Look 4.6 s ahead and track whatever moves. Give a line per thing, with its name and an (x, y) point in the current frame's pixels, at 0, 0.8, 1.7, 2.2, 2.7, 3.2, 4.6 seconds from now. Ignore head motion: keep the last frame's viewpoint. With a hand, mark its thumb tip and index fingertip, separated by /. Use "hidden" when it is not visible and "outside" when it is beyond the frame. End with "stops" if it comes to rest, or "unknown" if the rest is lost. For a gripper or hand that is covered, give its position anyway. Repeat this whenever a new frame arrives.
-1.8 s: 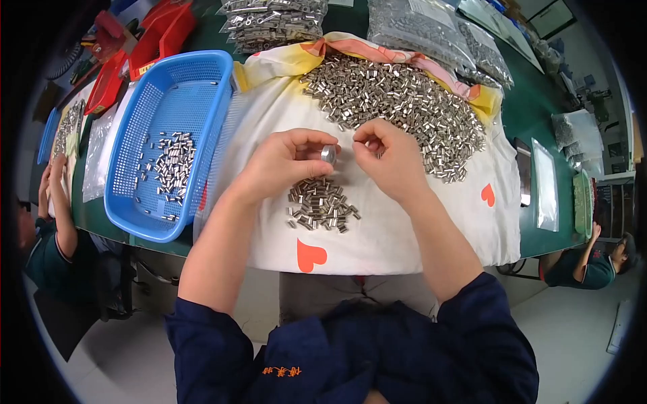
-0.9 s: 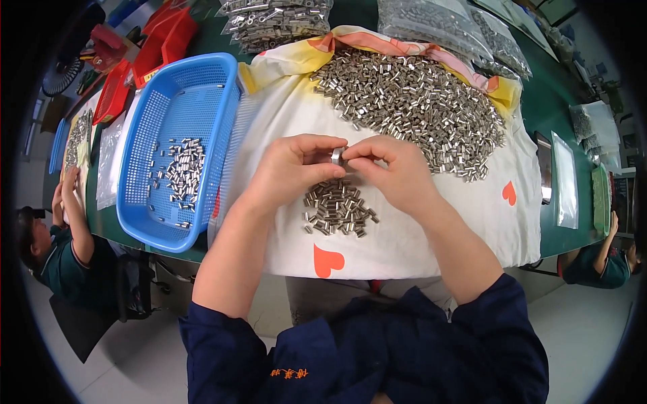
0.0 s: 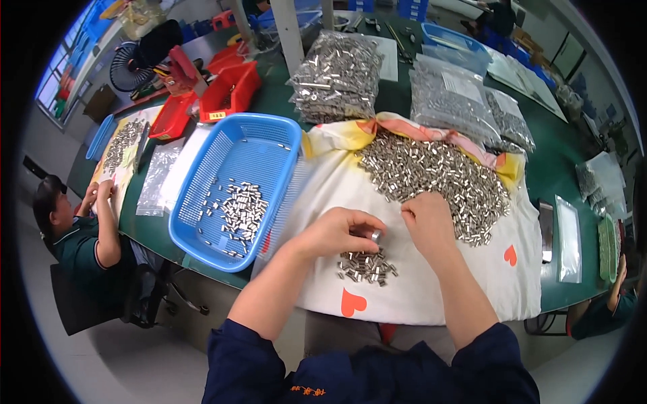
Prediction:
round silver ring gauge: (376, 236) (372, 218) (372, 227) (372, 223) stops
left hand: (374, 249)/(381, 229) (371, 229)/(374, 211) (370, 241)/(377, 223) (371, 236)/(377, 217) (373, 232)/(379, 211) stops
right hand: (405, 213)/(407, 212) (380, 223)/(382, 218) (413, 222)/(410, 219) (412, 207)/(410, 203) (382, 222)/(382, 216) (382, 227)/(382, 221) (402, 214)/(405, 212)

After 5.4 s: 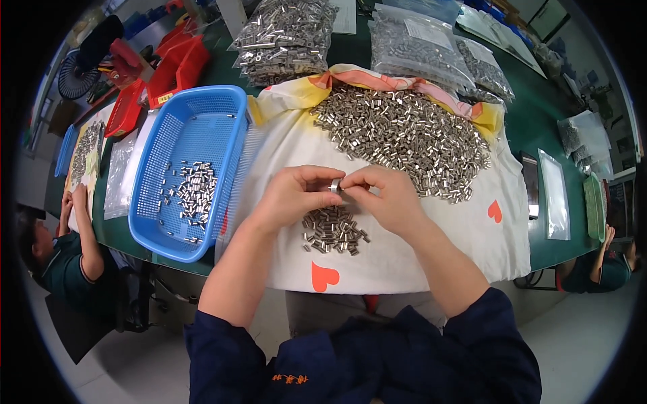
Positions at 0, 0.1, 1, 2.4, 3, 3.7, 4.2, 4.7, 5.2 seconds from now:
round silver ring gauge: (337, 186) (336, 189) (337, 182) (342, 195) (337, 182) (322, 184) stops
left hand: (338, 198)/(341, 175) (336, 202)/(340, 180) (338, 195)/(341, 170) (339, 212)/(346, 190) (338, 196)/(341, 174) (326, 200)/(330, 176) (311, 180)/(309, 161) unknown
right hand: (347, 194)/(351, 186) (348, 190)/(352, 183) (351, 187)/(350, 181) (374, 171)/(377, 169) (348, 189)/(348, 185) (349, 181)/(352, 173) (349, 173)/(350, 170) (350, 171)/(350, 166) (358, 166)/(356, 161)

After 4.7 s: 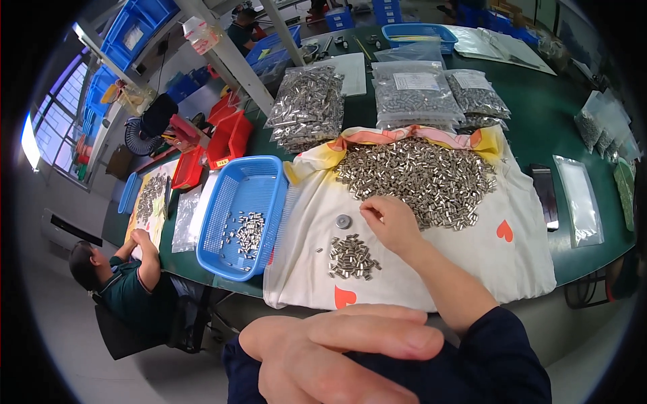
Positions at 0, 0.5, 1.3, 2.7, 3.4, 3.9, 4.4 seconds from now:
left hand: outside (288, 284)/(451, 231) (214, 393)/outside (335, 300)/(337, 295) (307, 299)/(308, 291) (341, 248)/(342, 237) (344, 223)/(348, 213)
right hand: (364, 212)/(365, 208) (371, 207)/(369, 204) (373, 209)/(373, 206) (361, 221)/(362, 217) (374, 200)/(374, 197) (362, 247)/(350, 242) (369, 201)/(367, 197)

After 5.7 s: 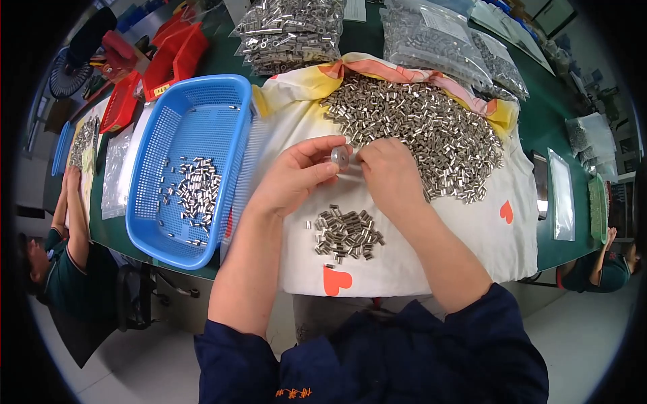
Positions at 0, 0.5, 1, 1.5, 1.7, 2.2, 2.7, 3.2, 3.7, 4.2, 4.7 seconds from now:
round silver ring gauge: (341, 157) (346, 182) (349, 208) (344, 204) (343, 181) (351, 176) (350, 174) (349, 204) (355, 192) (352, 172) (350, 180)
left hand: (333, 166)/(340, 139) (340, 189)/(354, 142) (334, 218)/(365, 167) (330, 215)/(360, 142) (336, 192)/(352, 148) (345, 188)/(354, 160) (350, 188)/(354, 163) (343, 218)/(355, 195) (347, 208)/(358, 183) (351, 184)/(355, 160) (349, 194)/(355, 171)
right hand: (369, 165)/(364, 160) (392, 126)/(384, 113) (304, 118)/(290, 109) (394, 106)/(389, 95) (382, 144)/(374, 136) (364, 179)/(362, 168) (364, 181)/(366, 171) (403, 159)/(402, 155) (387, 161)/(387, 159) (365, 179)/(365, 172) (375, 166)/(374, 156)

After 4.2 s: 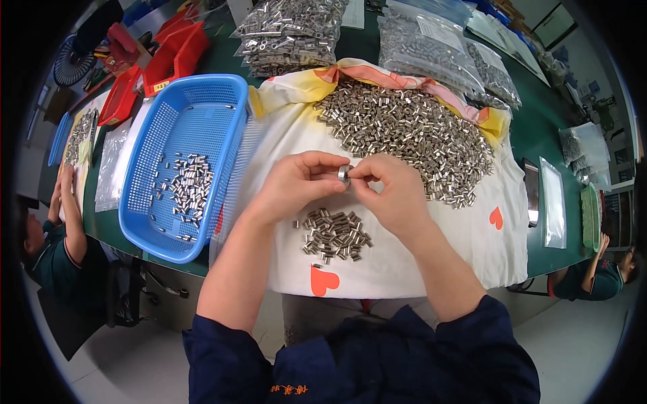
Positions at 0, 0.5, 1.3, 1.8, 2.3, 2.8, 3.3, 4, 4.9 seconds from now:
round silver ring gauge: (344, 174) (342, 181) (341, 171) (341, 170) (347, 193) (342, 168) (342, 173) (347, 193) (342, 173)
left hand: (342, 185)/(347, 162) (340, 195)/(347, 173) (339, 184)/(344, 161) (339, 184)/(345, 160) (341, 208)/(351, 185) (339, 180)/(343, 157) (340, 185)/(343, 163) (342, 208)/(351, 184) (341, 186)/(345, 164)
right hand: (356, 180)/(357, 174) (367, 168)/(366, 159) (359, 174)/(357, 168) (355, 180)/(356, 173) (362, 166)/(360, 162) (356, 178)/(356, 172) (355, 182)/(355, 177) (377, 167)/(376, 163) (355, 182)/(358, 175)

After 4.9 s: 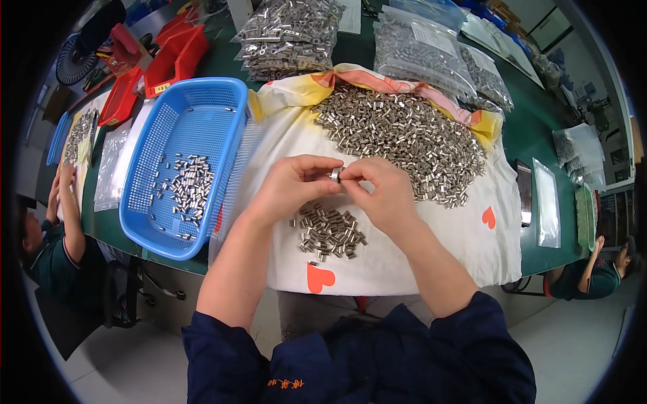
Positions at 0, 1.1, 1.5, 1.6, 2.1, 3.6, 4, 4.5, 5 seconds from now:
round silver ring gauge: (336, 175) (336, 176) (336, 172) (336, 172) (338, 192) (339, 189) (342, 182) (339, 173) (339, 195)
left hand: (335, 187)/(339, 166) (332, 188)/(338, 167) (331, 184)/(337, 162) (332, 185)/(338, 163) (335, 203)/(343, 183) (337, 201)/(342, 180) (339, 195)/(343, 176) (333, 186)/(338, 163) (337, 208)/(343, 187)
right hand: (348, 182)/(351, 176) (359, 166)/(356, 163) (349, 179)/(348, 174) (348, 179)/(348, 176) (364, 170)/(366, 163) (357, 173)/(357, 166) (358, 167)/(360, 163) (346, 181)/(349, 172) (372, 166)/(371, 161)

